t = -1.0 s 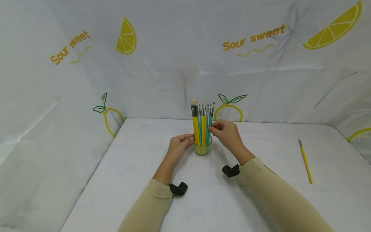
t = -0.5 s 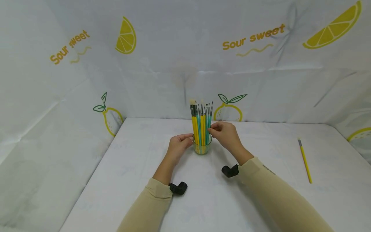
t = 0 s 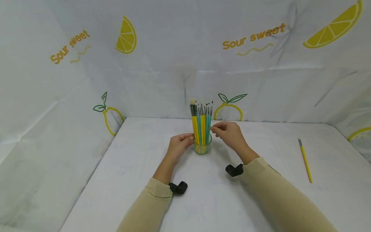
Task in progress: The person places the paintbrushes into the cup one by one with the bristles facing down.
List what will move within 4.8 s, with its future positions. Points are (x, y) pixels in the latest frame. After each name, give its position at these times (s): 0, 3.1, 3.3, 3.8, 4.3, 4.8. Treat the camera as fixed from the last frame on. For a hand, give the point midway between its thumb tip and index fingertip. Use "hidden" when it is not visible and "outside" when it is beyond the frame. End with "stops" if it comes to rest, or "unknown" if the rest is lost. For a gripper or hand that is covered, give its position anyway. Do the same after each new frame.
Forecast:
yellow paintbrush: (305, 160) (288, 144) (277, 139) (244, 121) (225, 113) (213, 123)
right hand: (216, 128) (291, 137) (281, 130) (250, 115) (229, 110) (217, 118)

